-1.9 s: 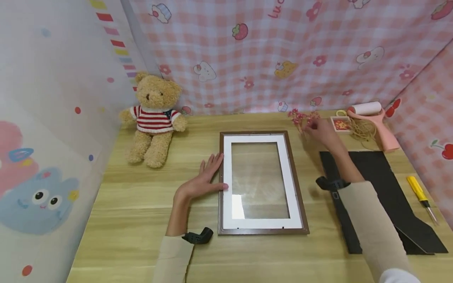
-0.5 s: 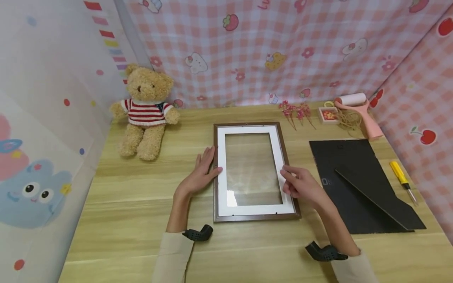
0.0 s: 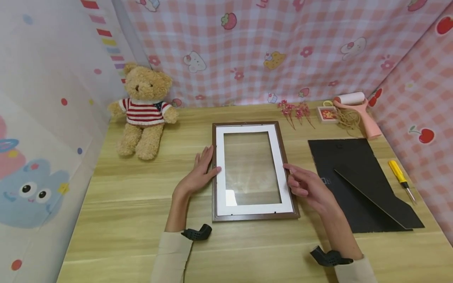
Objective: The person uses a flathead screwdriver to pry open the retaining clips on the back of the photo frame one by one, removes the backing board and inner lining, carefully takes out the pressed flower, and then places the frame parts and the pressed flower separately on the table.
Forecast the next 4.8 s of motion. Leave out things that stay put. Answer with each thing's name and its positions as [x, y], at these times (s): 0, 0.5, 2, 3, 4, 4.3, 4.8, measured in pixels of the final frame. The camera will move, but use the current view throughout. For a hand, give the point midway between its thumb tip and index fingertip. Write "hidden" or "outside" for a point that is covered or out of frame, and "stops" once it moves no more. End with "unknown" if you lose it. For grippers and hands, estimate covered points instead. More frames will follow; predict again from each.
white paper mat border: [252, 167] [252, 167] [252, 167] [251, 165] [254, 163] [251, 162] [263, 163]
left hand: [216, 155] [216, 155] [218, 155] [218, 156] [215, 156] [215, 151] [227, 149]
right hand: [284, 165] [281, 167] [288, 165] [284, 165] [282, 162] [280, 162] [292, 161]

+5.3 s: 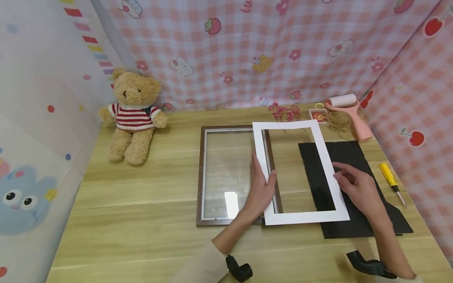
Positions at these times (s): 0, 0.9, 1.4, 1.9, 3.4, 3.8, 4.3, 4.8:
white paper mat border: [297, 170] [317, 176] stops
left hand: [260, 159] [284, 166] [286, 169] [286, 172] [200, 161] [198, 160] [200, 161] [202, 164]
right hand: [327, 169] [345, 176] [343, 176] [345, 178] [265, 157] stops

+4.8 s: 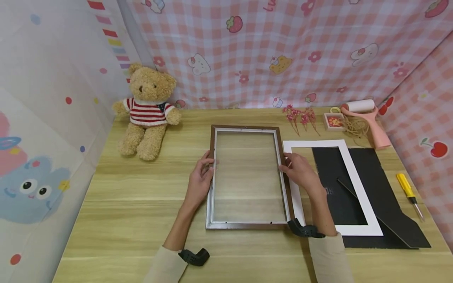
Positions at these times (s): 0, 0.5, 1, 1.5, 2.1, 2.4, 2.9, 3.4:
clear plastic pane: [248, 175] [248, 176] [248, 173] [246, 169] [203, 182] [169, 201] [148, 208] [140, 211]
left hand: [214, 163] [217, 165] [215, 164] [209, 162] [172, 163] [139, 177] [123, 184] [116, 189]
right hand: [277, 160] [277, 160] [277, 159] [273, 156] [243, 167] [206, 188] [183, 190] [176, 193]

